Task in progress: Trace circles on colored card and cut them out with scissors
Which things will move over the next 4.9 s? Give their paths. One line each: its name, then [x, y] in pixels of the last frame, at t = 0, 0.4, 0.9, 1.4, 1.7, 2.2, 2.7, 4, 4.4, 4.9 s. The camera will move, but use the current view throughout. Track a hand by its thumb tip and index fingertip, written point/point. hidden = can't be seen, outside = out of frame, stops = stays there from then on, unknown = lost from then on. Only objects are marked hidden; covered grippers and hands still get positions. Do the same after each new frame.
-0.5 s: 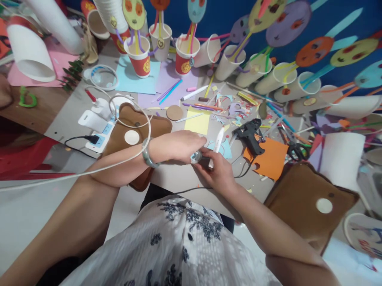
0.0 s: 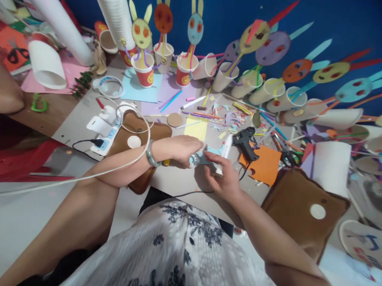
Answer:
white marker pen: [224, 153] [218, 161] [209, 171] [206, 169] [207, 170] [210, 165] [207, 171] [197, 170] [201, 153] [208, 153]

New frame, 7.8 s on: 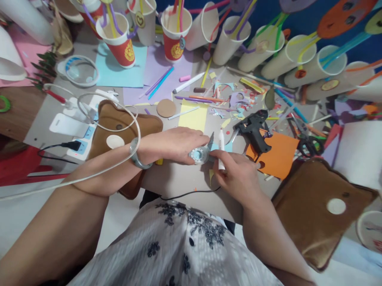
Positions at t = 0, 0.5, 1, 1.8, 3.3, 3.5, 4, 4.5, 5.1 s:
white marker pen: [221, 149] [254, 169] [222, 170] [208, 171] [212, 172] [219, 167] [220, 161] [217, 150] [224, 155]
small clear tape roll: [199, 155] [199, 155] [199, 154] [200, 154] [199, 154] [200, 154] [201, 155] [201, 154] [202, 144]
left hand: [195, 159]/[198, 151] [195, 159]/[198, 151] [197, 160]/[199, 151] [192, 158]/[198, 151] [194, 161]/[197, 151] [192, 160]/[198, 150] [193, 158]/[198, 151] [193, 158]/[199, 151] [196, 153]/[197, 140]
right hand: [219, 163]/[209, 155] [250, 169]/[241, 155] [209, 165]/[206, 164] [203, 165]/[200, 166] [203, 165]/[198, 165] [210, 164]/[207, 163] [206, 158]/[204, 159] [206, 150]/[208, 159] [222, 172]/[208, 156]

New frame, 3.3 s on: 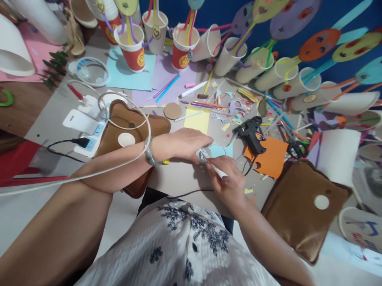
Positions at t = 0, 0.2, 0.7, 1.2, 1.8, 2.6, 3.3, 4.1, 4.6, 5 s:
white marker pen: [217, 170] [224, 166] [225, 160] [222, 150] [226, 156] [246, 140] [248, 161] [242, 110] [208, 67] [245, 91]
small clear tape roll: [204, 154] [204, 154] [205, 155] [205, 154] [207, 146] hidden hidden [194, 119] stops
left hand: [199, 160]/[202, 151] [198, 159]/[202, 151] [199, 157]/[203, 151] [198, 158]/[203, 151] [202, 153]/[202, 141] [198, 121]/[204, 112] [202, 110]/[200, 116] [188, 100]/[197, 79] [194, 99]/[196, 80] [213, 96]/[206, 101]
right hand: [208, 164]/[205, 163] [216, 163]/[213, 162] [213, 157]/[210, 158] [212, 149]/[213, 158] [224, 172]/[211, 157] [232, 155]/[230, 142] [247, 179]/[233, 167] [232, 123]/[232, 125] [202, 92]/[207, 85] [203, 113]/[227, 107]

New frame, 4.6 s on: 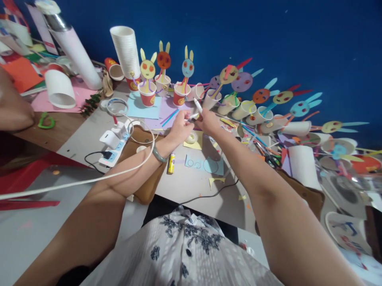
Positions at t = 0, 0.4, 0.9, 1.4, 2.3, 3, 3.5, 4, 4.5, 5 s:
white marker pen: [198, 106] [223, 121] [229, 134] [215, 142] [243, 139] [293, 192] [326, 206] [375, 226] [278, 177] [233, 182]
left hand: [191, 125]/[191, 113] [204, 124]/[200, 127] [207, 124]/[204, 129] [203, 122]/[201, 123] [211, 150]/[214, 144] [190, 129]/[194, 120] [190, 129]/[190, 117] [191, 130]/[191, 116] [192, 132]/[193, 118] [196, 130]/[195, 119]
right hand: [196, 121]/[198, 117] [198, 134]/[214, 130] [217, 139]/[219, 148] [211, 149]/[216, 158] [228, 144]/[222, 146] [297, 196]/[278, 213] unknown

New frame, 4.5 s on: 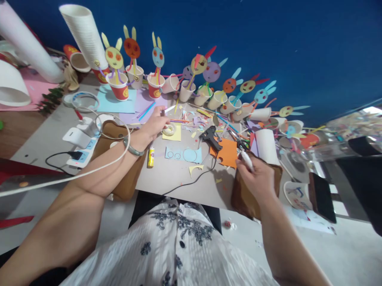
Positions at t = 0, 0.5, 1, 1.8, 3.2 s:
white marker pen: [245, 157] [210, 168] [192, 167] [188, 168] [188, 168]
right hand: [238, 162]/[245, 172] [207, 168]/[207, 166] [192, 164]/[187, 161] [188, 166]/[186, 163] [190, 166]/[187, 165]

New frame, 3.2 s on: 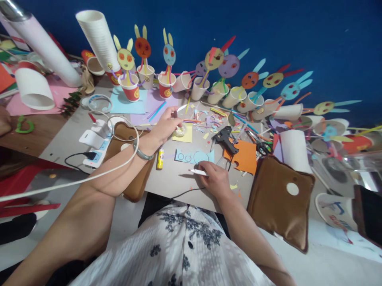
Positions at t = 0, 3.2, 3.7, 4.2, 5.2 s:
white marker pen: [198, 172] [214, 118] [191, 120] [207, 114] [216, 129]
yellow card square: [184, 134] [184, 134] [185, 135] [188, 126] [193, 144]
right hand: [200, 169]/[198, 168] [207, 128]/[207, 127] [192, 127]/[190, 127] [203, 123]/[203, 123] [206, 141]/[209, 137]

